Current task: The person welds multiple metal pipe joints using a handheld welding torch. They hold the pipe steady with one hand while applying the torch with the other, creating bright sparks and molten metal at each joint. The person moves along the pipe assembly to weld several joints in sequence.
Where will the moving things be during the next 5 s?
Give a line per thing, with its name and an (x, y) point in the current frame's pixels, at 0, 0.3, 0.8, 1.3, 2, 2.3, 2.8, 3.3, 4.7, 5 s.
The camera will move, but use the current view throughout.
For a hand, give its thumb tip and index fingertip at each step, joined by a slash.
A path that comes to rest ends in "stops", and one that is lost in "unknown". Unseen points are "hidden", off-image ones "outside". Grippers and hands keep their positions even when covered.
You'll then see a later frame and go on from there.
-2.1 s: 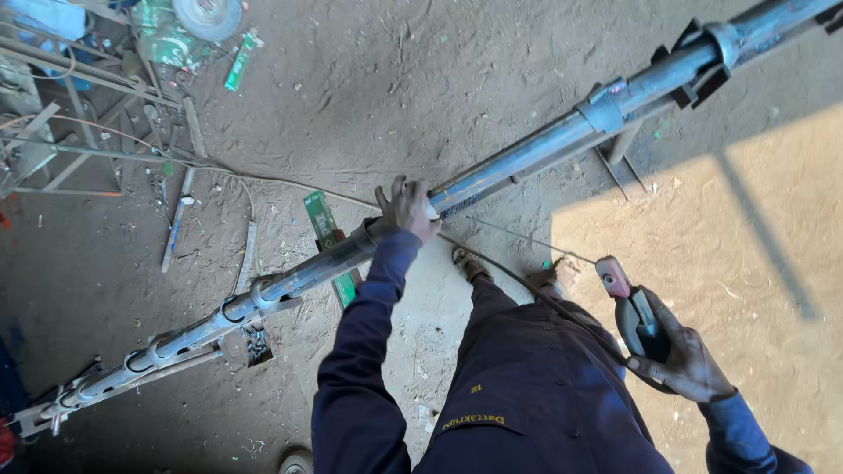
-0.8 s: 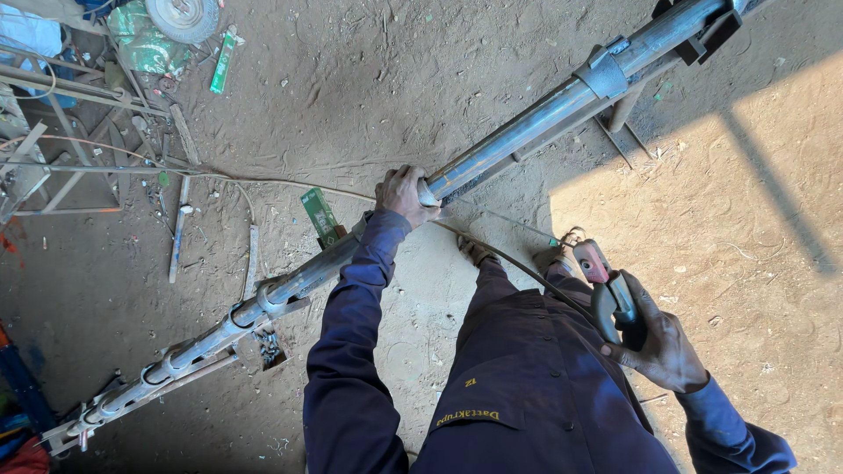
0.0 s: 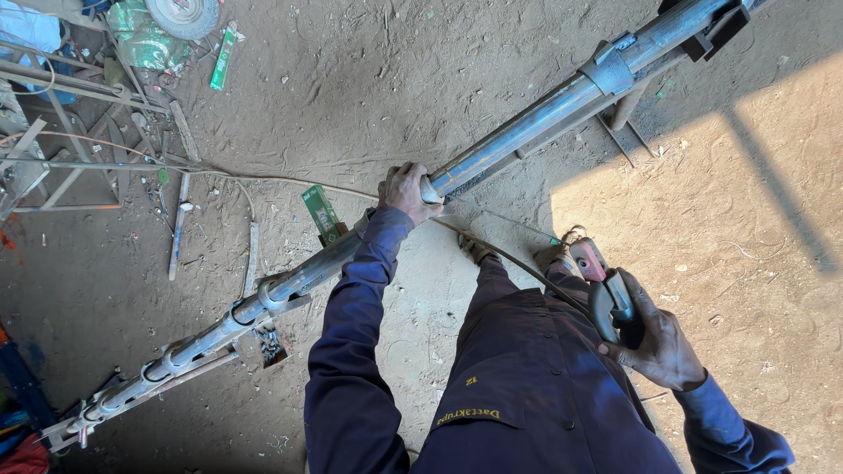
red and black welding electrode holder with rod: (607, 294) (599, 289) (580, 291) (579, 291) (634, 291) (664, 298) (590, 314) (517, 356) (523, 320) (522, 315)
left hand: (439, 209)/(423, 174) (431, 205)/(420, 173) (419, 209)/(410, 173) (414, 194)/(407, 169) (424, 202)/(409, 167) (428, 212)/(411, 175) (306, 270)/(289, 264) (304, 281)/(279, 271) (309, 254)/(284, 240) (306, 250)/(283, 237)
right hand: (597, 348)/(626, 270) (593, 345)/(619, 266) (572, 345)/(598, 268) (572, 345)/(597, 266) (620, 348)/(655, 268) (648, 361)/(685, 269) (585, 387)/(612, 289) (514, 425)/(537, 332) (517, 393)/(545, 295) (517, 387)/(543, 288)

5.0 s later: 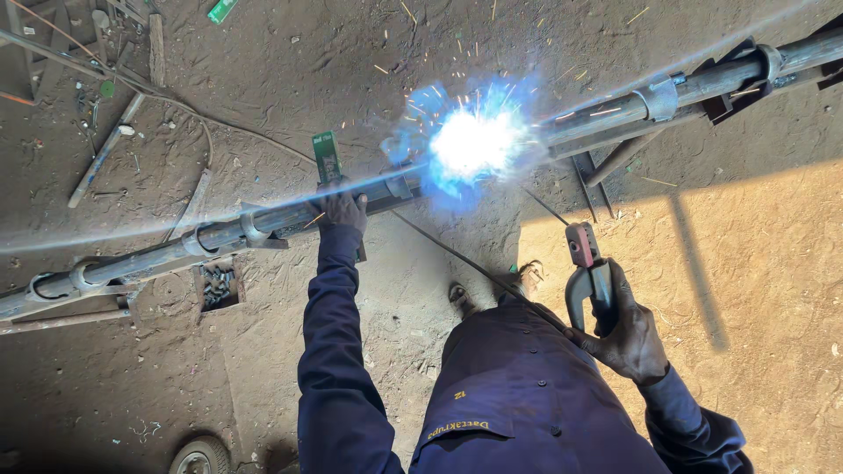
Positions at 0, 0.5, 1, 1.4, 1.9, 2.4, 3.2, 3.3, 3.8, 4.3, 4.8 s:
red and black welding electrode holder with rod: (590, 276) (589, 277) (587, 276) (587, 274) (589, 274) (618, 277) (782, 220) (790, 169) (693, 63) (634, 54) (616, 58)
black welding cable: (472, 265) (472, 265) (472, 265) (472, 265) (472, 265) (472, 265) (476, 287) (471, 285) (502, 296) (528, 304) (522, 296)
left hand: (365, 195)/(344, 177) (365, 196)/(347, 181) (364, 196)/(349, 180) (365, 195)/(348, 179) (367, 194)/(349, 177) (365, 197)/(344, 180) (479, 290)/(468, 286) (475, 282)/(460, 284) (522, 267)/(514, 265) (554, 254)/(543, 261) (543, 249)/(532, 259)
right hand: (569, 333)/(615, 258) (570, 331)/(615, 257) (569, 329)/(609, 257) (567, 327)/(610, 255) (564, 327)/(606, 255) (587, 332)/(643, 263) (741, 310)/(760, 229) (759, 257)/(773, 181) (717, 116)/(689, 46) (661, 82)/(631, 47) (648, 80)/(615, 49)

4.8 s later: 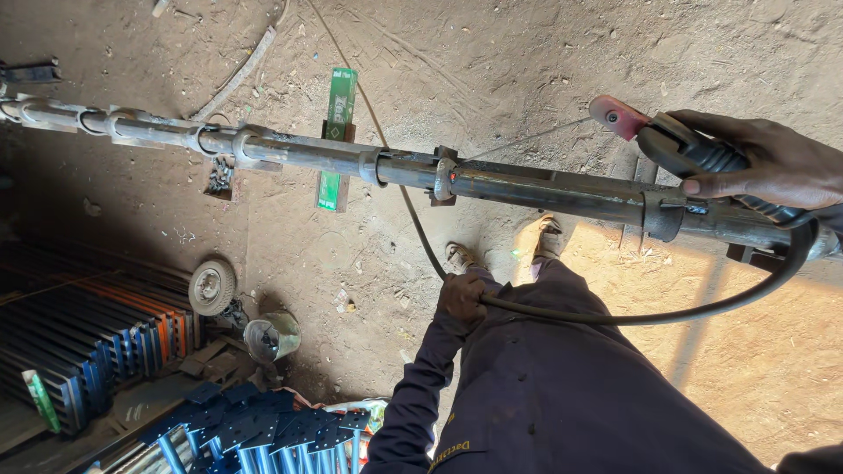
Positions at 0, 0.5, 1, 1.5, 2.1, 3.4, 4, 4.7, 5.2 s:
red and black welding electrode holder with rod: (668, 142) (661, 145) (659, 148) (663, 155) (688, 217) (434, 230) (373, 239) (363, 271) (369, 274)
black welding cable: (487, 300) (494, 305) (491, 303) (497, 308) (475, 294) (428, 255) stops
left hand: (493, 294)/(477, 299) (502, 300)/(484, 302) (496, 296)/(480, 300) (498, 303)/(486, 303) (473, 289)/(457, 291) (352, 191)/(340, 174) (236, 185)/(230, 176) (231, 178)/(232, 172) (247, 190)/(251, 182)
right hand: (677, 195)/(682, 124) (668, 197)/(672, 126) (669, 197)/(670, 125) (669, 205)/(667, 132) (664, 286)/(686, 214) (417, 274)/(441, 224) (355, 273)/(380, 233) (340, 295)/(373, 267) (340, 294)/(389, 266)

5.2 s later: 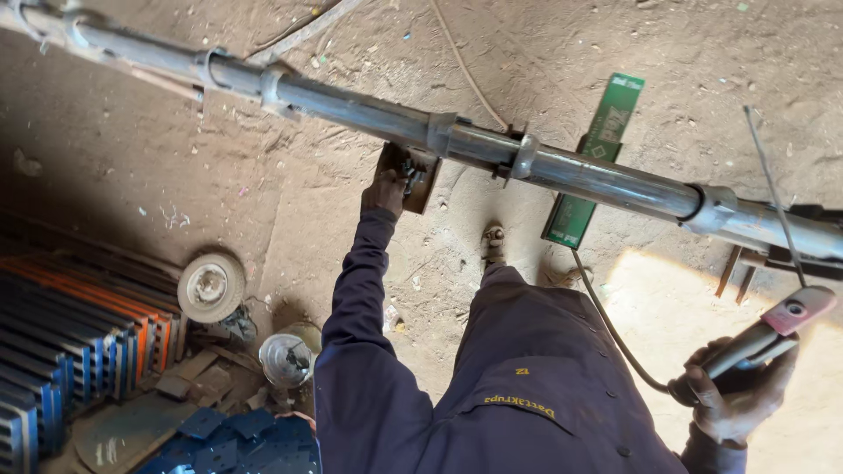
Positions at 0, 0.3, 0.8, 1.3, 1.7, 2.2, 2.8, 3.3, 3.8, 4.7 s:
red and black welding electrode holder with rod: (753, 345) (763, 358) outside (842, 438) (806, 433) (670, 399) (669, 320) (657, 335) (645, 323) (646, 297)
small metal lug: hidden hidden (686, 218) (800, 196) (793, 195) (806, 191) stops
left hand: (398, 187)/(401, 177) (415, 186)/(407, 171) (671, 212)/(674, 203) (749, 186)/(760, 183) (750, 185)/(759, 179) (755, 178)/(765, 167) (675, 178)/(676, 149) (677, 175)/(679, 148) (679, 176)/(676, 152) (672, 177)/(666, 152)
right hand: (691, 364)/(775, 337) (692, 377)/(784, 345) (776, 412)/outside (775, 441)/outside (735, 427)/(833, 443) (609, 379)/(689, 420) (610, 311)/(701, 347) (599, 318)/(684, 361) (580, 309)/(676, 355) (579, 289)/(680, 325)

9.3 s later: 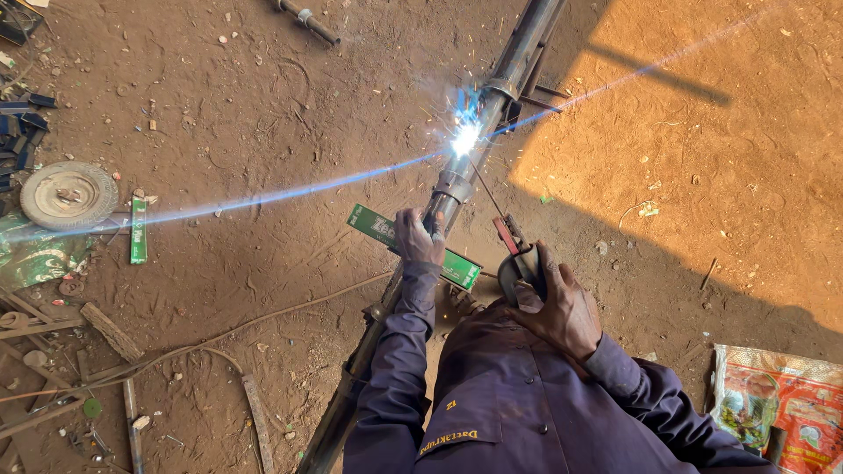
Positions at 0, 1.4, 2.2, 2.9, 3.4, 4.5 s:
red and black welding electrode holder with rod: (519, 262) (518, 260) (546, 252) (567, 244) (592, 198) (557, 262)
left hand: (440, 212)/(421, 212) (441, 211)/(422, 211) (437, 212)/(418, 211) (452, 218)/(418, 192) (459, 184)/(428, 163) (394, 325)/(361, 303)
right hand: (507, 313)/(544, 240) (507, 310)/(542, 236) (526, 300)/(571, 228) (551, 292)/(590, 219) (591, 248)/(607, 171) (595, 303)/(551, 239)

